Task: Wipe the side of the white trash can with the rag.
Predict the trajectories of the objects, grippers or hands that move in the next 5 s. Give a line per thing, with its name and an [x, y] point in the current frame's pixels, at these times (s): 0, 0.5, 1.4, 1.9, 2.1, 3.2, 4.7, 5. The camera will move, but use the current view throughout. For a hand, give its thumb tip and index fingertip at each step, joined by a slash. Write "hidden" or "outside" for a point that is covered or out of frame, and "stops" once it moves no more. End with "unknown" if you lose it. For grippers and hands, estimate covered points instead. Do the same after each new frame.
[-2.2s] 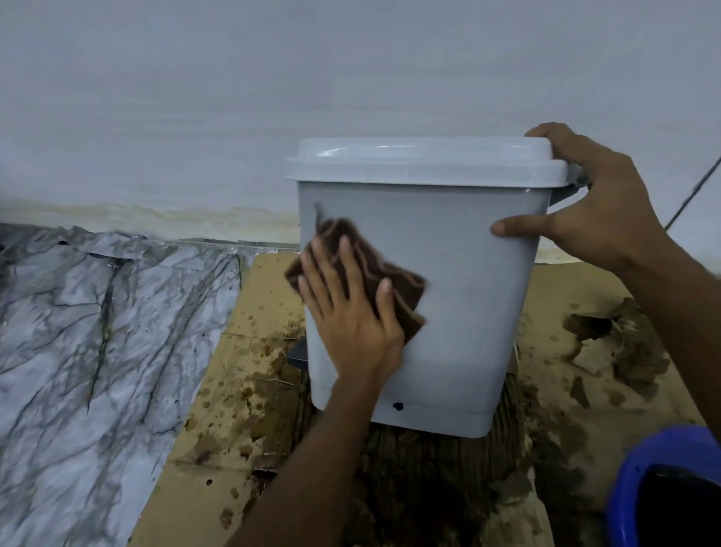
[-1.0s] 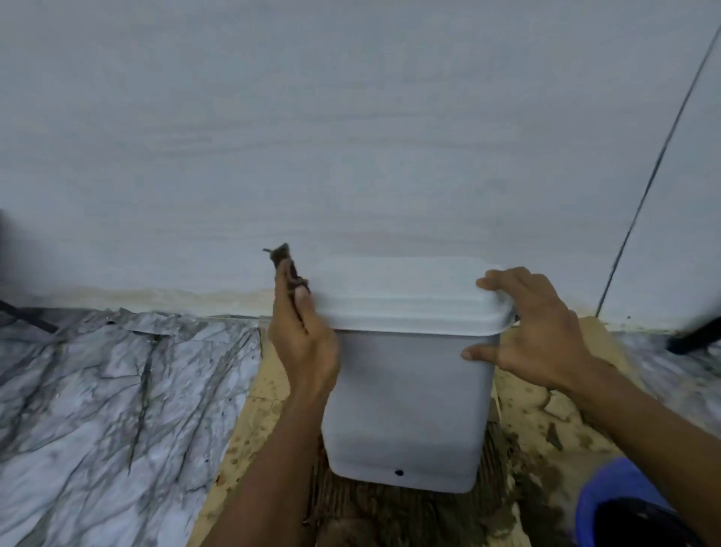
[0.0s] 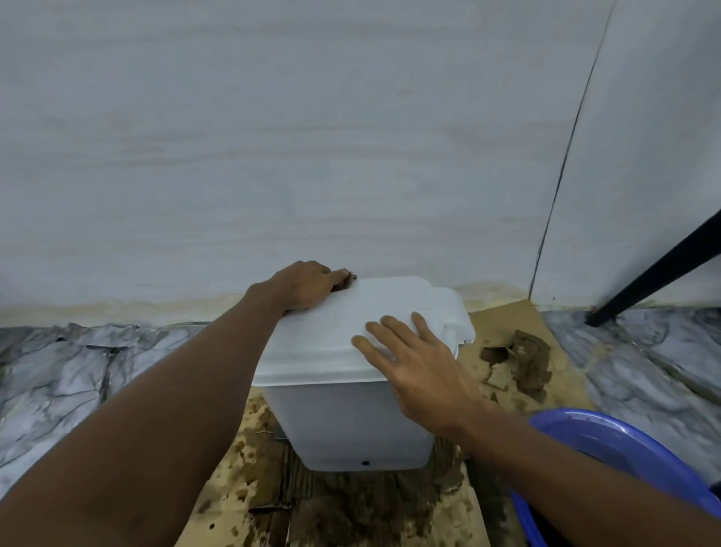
white pedal trash can: [360, 367] [355, 371] [375, 371] [383, 374] [381, 385] [391, 316] [381, 316] [382, 311]
brown rag: [341, 281] [306, 312] [332, 327] [336, 330] [338, 338] [405, 291] [411, 304] [390, 336]
left hand: [348, 267]/[334, 292] [331, 276]/[312, 314] [349, 322]/[334, 314] [348, 317]/[334, 326] [343, 328]/[342, 314] [418, 321]/[421, 282] [432, 340]/[436, 311] [396, 359]/[416, 328]
right hand: [413, 377]/[371, 333] [392, 400]/[356, 348] [426, 396]/[392, 364] [433, 386]/[403, 340] [418, 417]/[380, 365] [413, 242]/[413, 214] [403, 243]/[404, 218] [403, 242]/[405, 217]

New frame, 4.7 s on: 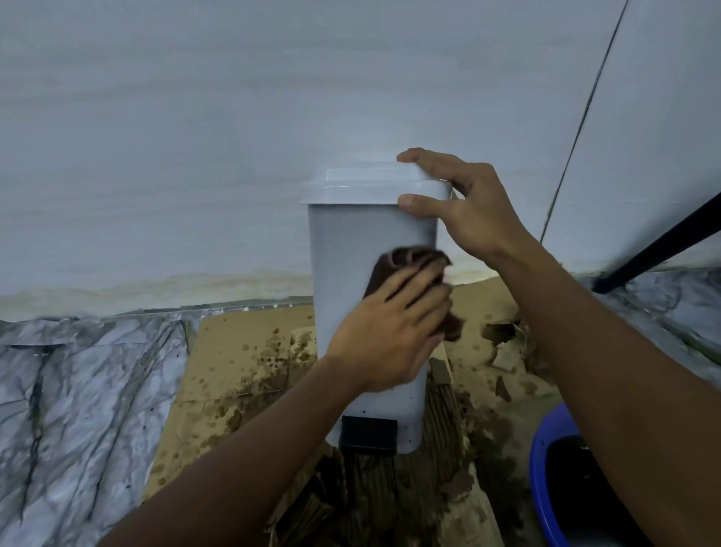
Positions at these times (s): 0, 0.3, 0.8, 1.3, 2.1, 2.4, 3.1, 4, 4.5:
brown rag: [411, 284] [384, 329] [363, 379] [352, 326] [335, 344] [349, 343] [434, 343] [427, 358] [362, 305]
left hand: [441, 332]/[444, 292] [393, 358]/[418, 317] [353, 407]/[383, 374] [353, 349]/[340, 301] [343, 370]/[318, 320] [355, 363]/[347, 314] [419, 426]/[412, 407] [421, 431]/[410, 415] [374, 323]/[367, 273]

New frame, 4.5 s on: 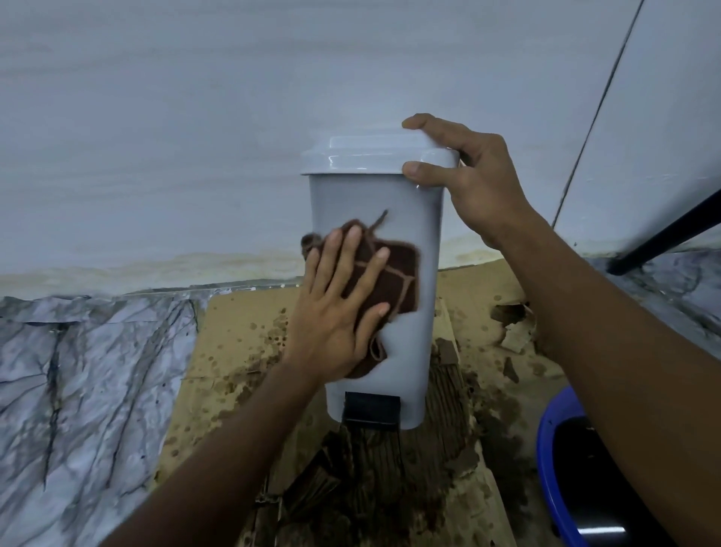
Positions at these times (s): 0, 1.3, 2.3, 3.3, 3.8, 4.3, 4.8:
white pedal trash can: [377, 276] [374, 382] [375, 381] [371, 363] [359, 368] [361, 352] [363, 357]
brown rag: [370, 282] [339, 325] [318, 304] [306, 302] [298, 277] [268, 235] [279, 291]
left hand: [382, 300]/[374, 248] [344, 290]/[355, 257] [322, 272]/[287, 234] [295, 264]/[237, 249] [299, 242]/[262, 213] [286, 204]/[266, 198] [282, 265]/[236, 238]
right hand: [406, 169]/[407, 132] [401, 343]/[402, 299] [424, 460]/[391, 291] [494, 393]/[420, 292] [398, 477]/[336, 378] [451, 432]/[350, 379] [480, 379]/[415, 287]

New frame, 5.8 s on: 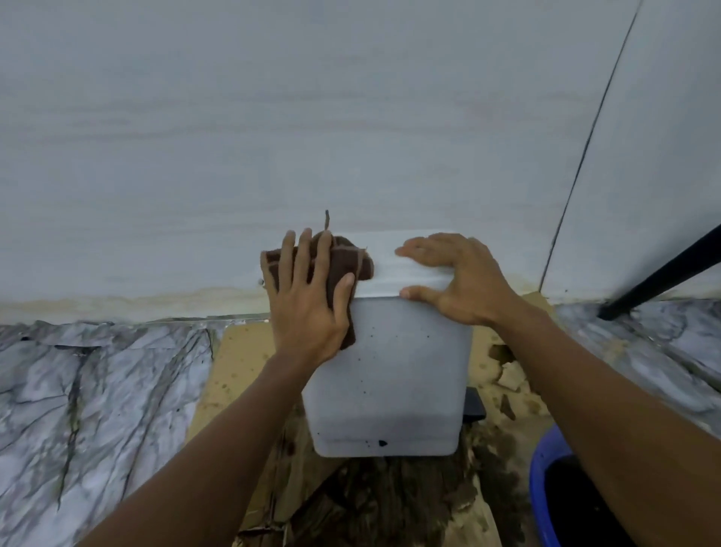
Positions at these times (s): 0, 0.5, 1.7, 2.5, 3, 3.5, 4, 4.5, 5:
white pedal trash can: [383, 344] [380, 322] stops
brown rag: [329, 271] [377, 282] [414, 339] [369, 377] [370, 332] [379, 355] [337, 327] [358, 313] [366, 373]
left hand: [344, 274]/[323, 236] [400, 295]/[380, 262] [418, 367]/[421, 329] [371, 391]/[376, 351] [381, 349]/[370, 305] [383, 376]/[376, 335] [343, 333]/[311, 308] [377, 320]/[340, 297] [367, 380]/[351, 343]
right hand: [399, 285]/[397, 245] [405, 248]/[405, 220] [416, 246]/[406, 234] stops

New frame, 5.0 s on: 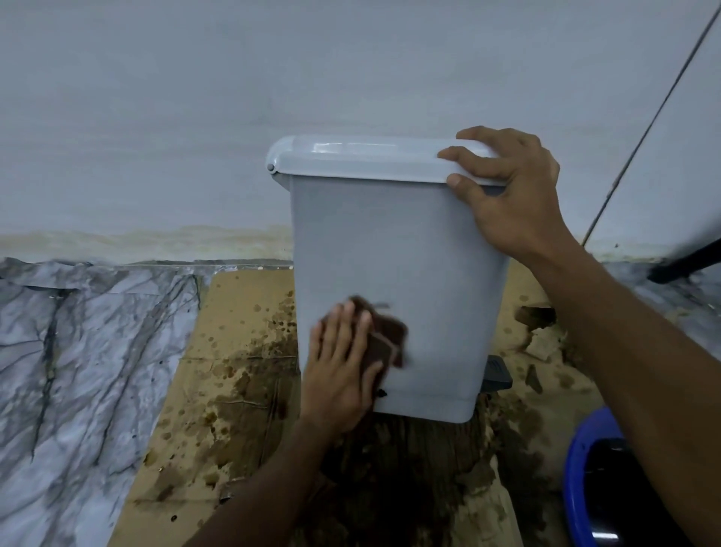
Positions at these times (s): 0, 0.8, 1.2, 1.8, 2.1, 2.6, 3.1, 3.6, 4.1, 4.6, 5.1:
white pedal trash can: [394, 275] [393, 279] [393, 279] [396, 293] [403, 303] [395, 360] [392, 348] [419, 380] [417, 388] [398, 382] [426, 408]
brown rag: [372, 338] [344, 308] [327, 308] [362, 240] [280, 237] [337, 282] [282, 237] [298, 316] [325, 279] [330, 328] [369, 322]
left hand: [372, 346]/[353, 300] [341, 286]/[292, 285] [329, 299]/[291, 285] [353, 240]/[327, 199] [234, 220]/[216, 211] [365, 223]/[359, 195] [297, 192]/[273, 205] [297, 239]/[278, 259] [379, 224]/[345, 259] [332, 256]/[295, 310] [387, 256]/[344, 292]
right hand: [451, 170]/[442, 150] [455, 176]/[445, 153] [454, 172]/[444, 152] [455, 188]/[440, 169] [466, 222]/[447, 193] [461, 396]/[445, 280] [489, 382]/[430, 278] [492, 391]/[441, 288] [478, 415]/[410, 339] [503, 335]/[448, 274] [531, 431]/[467, 357]

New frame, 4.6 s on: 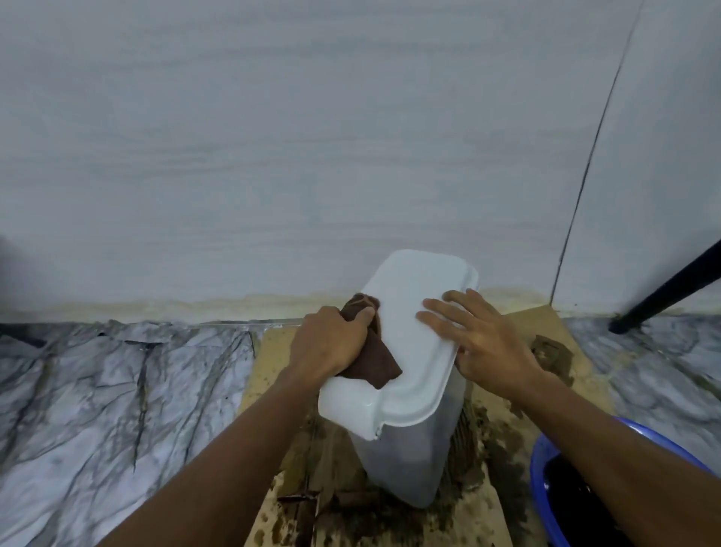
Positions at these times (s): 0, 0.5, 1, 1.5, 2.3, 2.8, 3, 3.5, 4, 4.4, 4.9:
white pedal trash can: [403, 372] [417, 383] [378, 355] [358, 361] [364, 341] [364, 313] [362, 311] stops
brown rag: [367, 344] [387, 340] [361, 334] [342, 352] [345, 288] [334, 268] [341, 271] [353, 303] [349, 292] [363, 288] [373, 319]
left hand: [369, 307]/[348, 336] [395, 306]/[374, 326] [358, 298]/[337, 302] [335, 307]/[319, 289] [330, 267]/[322, 250] [328, 274]/[307, 240] [350, 274]/[309, 250] [378, 314]/[359, 281] [368, 304]/[350, 273] [371, 295]/[350, 264] [377, 334]/[385, 303]
right hand: [460, 349]/[425, 314] [474, 397]/[432, 349] [439, 350]/[404, 325] [417, 363]/[374, 325] [361, 339]/[358, 277] [356, 252]/[363, 226] stops

